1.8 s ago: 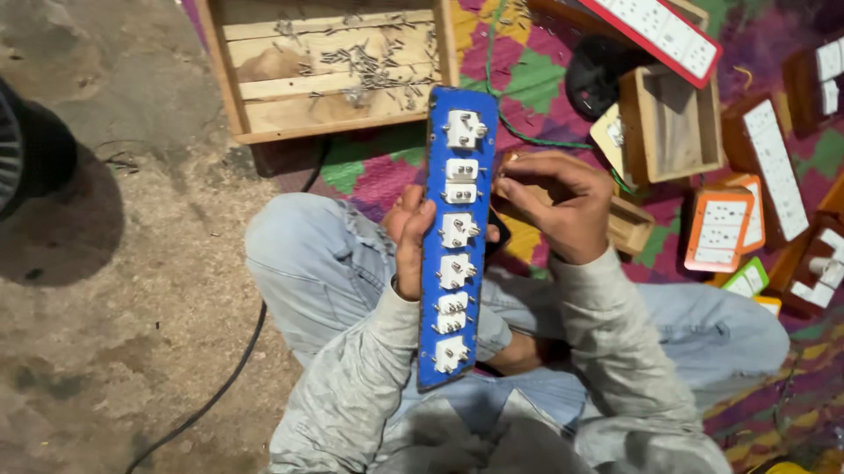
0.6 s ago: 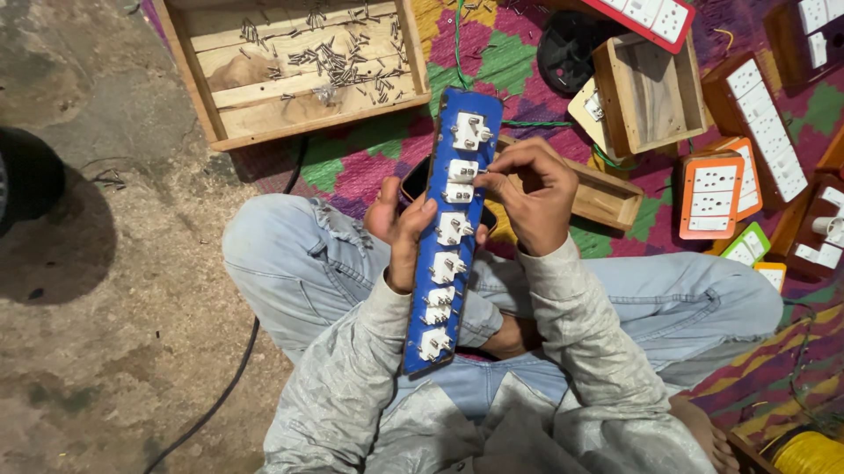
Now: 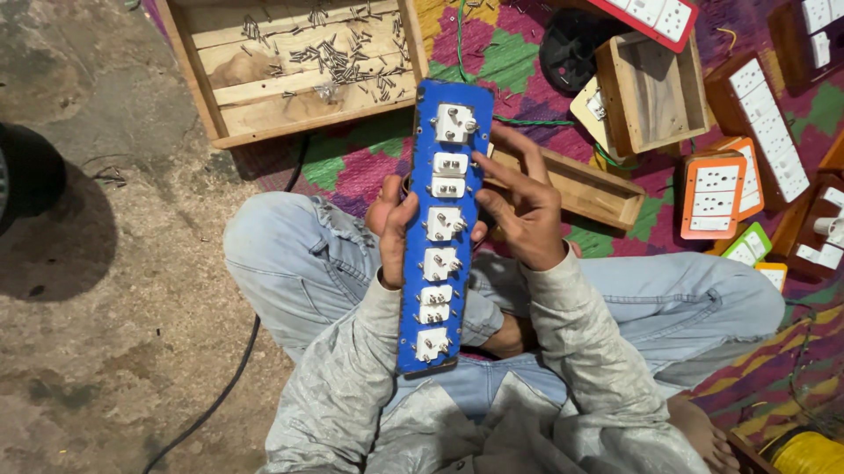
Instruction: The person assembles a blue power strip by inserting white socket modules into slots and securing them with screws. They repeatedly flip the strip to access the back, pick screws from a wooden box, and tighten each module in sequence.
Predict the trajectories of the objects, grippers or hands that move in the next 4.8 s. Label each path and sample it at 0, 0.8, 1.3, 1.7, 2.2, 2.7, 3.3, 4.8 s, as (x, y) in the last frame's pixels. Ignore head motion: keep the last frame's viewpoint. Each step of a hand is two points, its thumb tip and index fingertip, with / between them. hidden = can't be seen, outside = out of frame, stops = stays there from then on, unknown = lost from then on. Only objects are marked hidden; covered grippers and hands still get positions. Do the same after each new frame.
blue power strip panel with white sockets: (444, 228) (444, 228) (444, 229) (442, 228) (442, 229) (463, 212) (420, 204) (432, 220)
left hand: (409, 193)/(456, 171) (407, 194)/(429, 170) (408, 194)/(424, 173) (408, 195)/(428, 172) (409, 193)/(426, 173) (449, 187)/(406, 158) (414, 181)/(415, 176) (435, 197)/(417, 182)
right hand: (474, 196)/(478, 165) (470, 199)/(482, 173) (471, 199)/(487, 170) (473, 198)/(484, 165) (470, 197)/(482, 167) (484, 207)/(482, 165) (499, 58)/(493, 67) (456, 186)/(457, 175)

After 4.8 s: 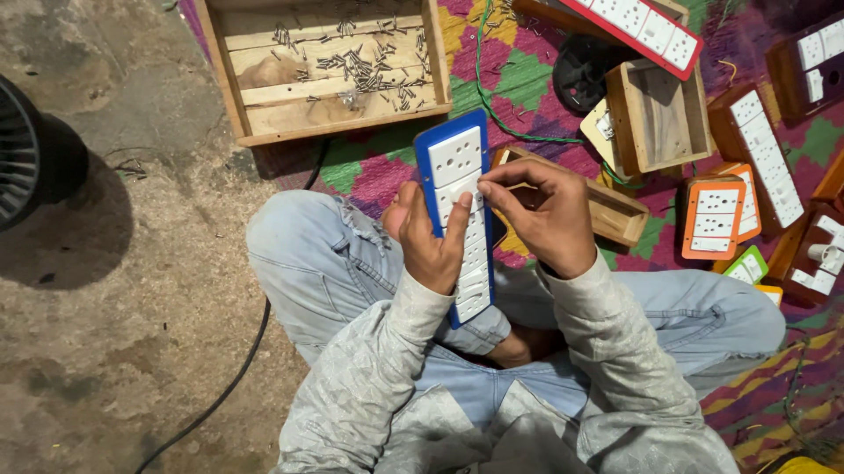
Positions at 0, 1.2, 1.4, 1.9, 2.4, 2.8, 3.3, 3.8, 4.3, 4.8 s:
blue power strip panel with white sockets: (463, 221) (461, 225) (464, 227) (465, 224) (464, 229) (463, 227) (466, 245) (471, 252) (475, 255) (468, 244)
small metal screw: (480, 182) hidden hidden hidden hidden hidden (480, 189) (485, 192) (494, 198) (514, 94)
left hand: (467, 199)/(450, 184) (464, 201)/(447, 184) (467, 202)/(453, 183) (468, 203)/(451, 182) (467, 203)/(451, 184) (468, 200)/(451, 187) (466, 200)/(453, 184) (473, 201)/(468, 182) (480, 202)/(472, 182) (468, 193)/(460, 176)
right hand: (487, 190)/(489, 179) (489, 189)/(488, 169) (491, 188)/(490, 168) (491, 188)/(491, 170) (492, 191)/(494, 170) (486, 191)/(493, 167) (493, 190)/(489, 179) (491, 195)/(492, 177) (519, 200)/(499, 182) (518, 91)/(518, 84)

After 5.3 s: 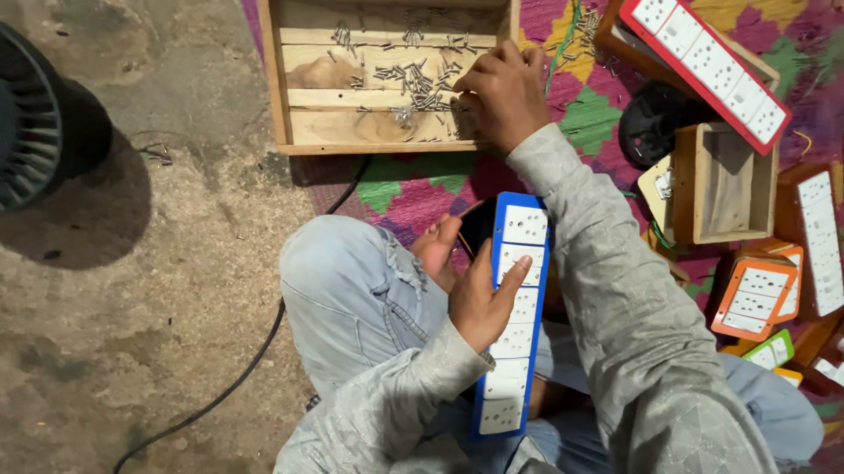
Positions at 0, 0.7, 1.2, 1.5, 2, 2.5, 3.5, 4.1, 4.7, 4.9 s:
blue power strip panel with white sockets: (513, 316) (513, 316) (522, 316) (519, 313) (512, 308) (522, 302) (528, 308) stops
small metal screw: hidden hidden hidden hidden (589, 53) (554, 257) hidden hidden hidden hidden
left hand: (524, 264)/(510, 238) (514, 254)/(507, 237) (518, 258)/(500, 234) (516, 255)/(503, 231) (513, 253)/(498, 227) (529, 270)/(511, 237) (537, 289)/(520, 258) (536, 290)/(523, 256) (531, 285)/(515, 253) (535, 290)/(517, 252)
right hand: (465, 95)/(463, 87) (547, 73)/(550, 73) (594, 78)/(595, 70) (574, 48)/(587, 48) (588, 61)/(593, 64) (558, 264)/(560, 253) (558, 281)/(570, 264) (558, 285)/(585, 258) (558, 283)/(602, 241) (573, 270)/(606, 239)

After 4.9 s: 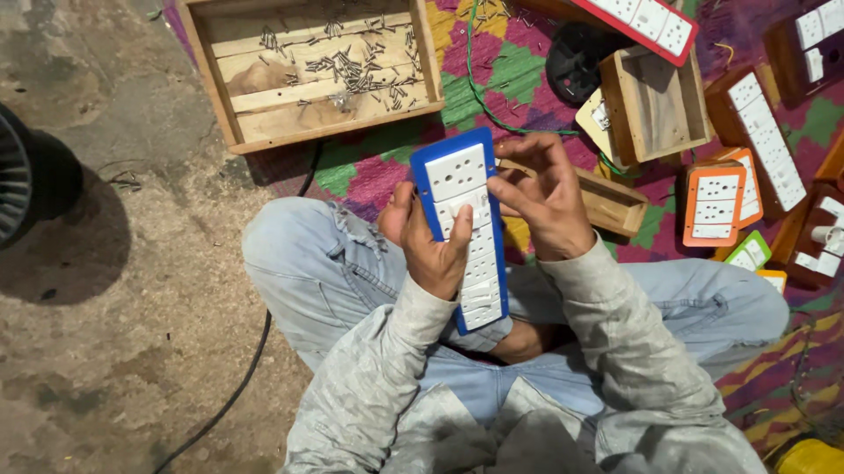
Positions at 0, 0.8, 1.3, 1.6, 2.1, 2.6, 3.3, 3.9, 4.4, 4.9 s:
right hand: (497, 182)/(519, 148) (477, 199)/(489, 148) (475, 199)/(497, 137) (474, 199)/(495, 135) (472, 192)/(497, 146) (473, 192)/(495, 162) (480, 195)/(483, 181) (484, 191)/(495, 193) (489, 199)/(500, 194) (488, 193)/(503, 200)

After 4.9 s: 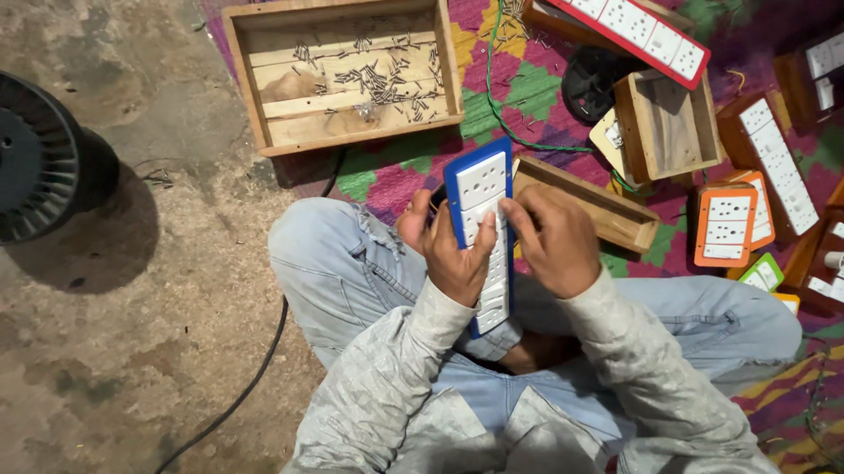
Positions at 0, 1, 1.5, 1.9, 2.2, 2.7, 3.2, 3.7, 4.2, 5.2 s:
blue power strip panel with white sockets: (484, 238) (504, 244) (507, 245) (511, 244) (515, 240) (513, 244) (491, 241) (490, 237) (494, 234) (517, 220)
red power strip panel with white sockets: (625, 25) (625, 25) (625, 25) (625, 25) (625, 25) (625, 25) (625, 25) outside outside outside
left hand: (492, 219)/(475, 203) (511, 223)/(484, 194) (513, 221)/(492, 186) (518, 226)/(494, 192) (519, 228)/(491, 196) (513, 231)/(490, 196) (483, 214)/(466, 189) (473, 189)/(458, 171) (469, 185)/(462, 181) (528, 230)/(500, 188)
right hand: (507, 205)/(521, 212) (534, 200)/(534, 224) (532, 208)/(533, 181) (530, 206)/(534, 188) (530, 206)/(527, 193) (521, 212)/(524, 199) (571, 159)/(566, 143) (649, 40)/outside outside (509, 262)/(527, 222)

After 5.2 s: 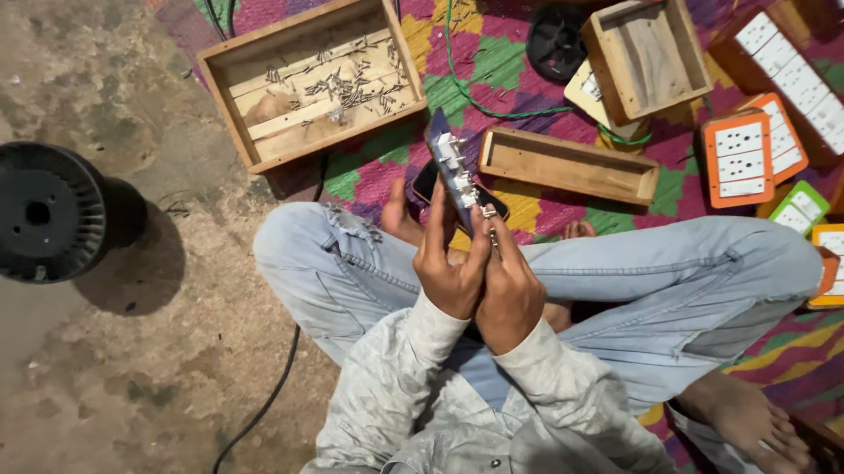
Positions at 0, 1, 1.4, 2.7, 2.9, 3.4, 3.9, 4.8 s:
blue power strip panel with white sockets: (471, 213) (484, 250) (469, 245) (380, 229) (381, 231) (379, 231) (383, 241) (409, 248)
small metal screw: hidden hidden hidden hidden hidden hidden (303, 37) (395, 188)
left hand: (480, 222)/(440, 185) (446, 234)/(448, 215) (446, 233)/(441, 203) (350, 199)/(350, 183) (358, 201)/(353, 184) (358, 204)/(360, 190) (358, 206)/(361, 190) (395, 216)/(397, 190)
right hand: (478, 257)/(485, 214) (466, 286)/(520, 217) (457, 310)/(501, 214) (399, 22)/(400, 15) (340, 40)/(338, 29) (287, 50)/(293, 42) (304, 37)/(310, 33) (406, 192)/(397, 179)

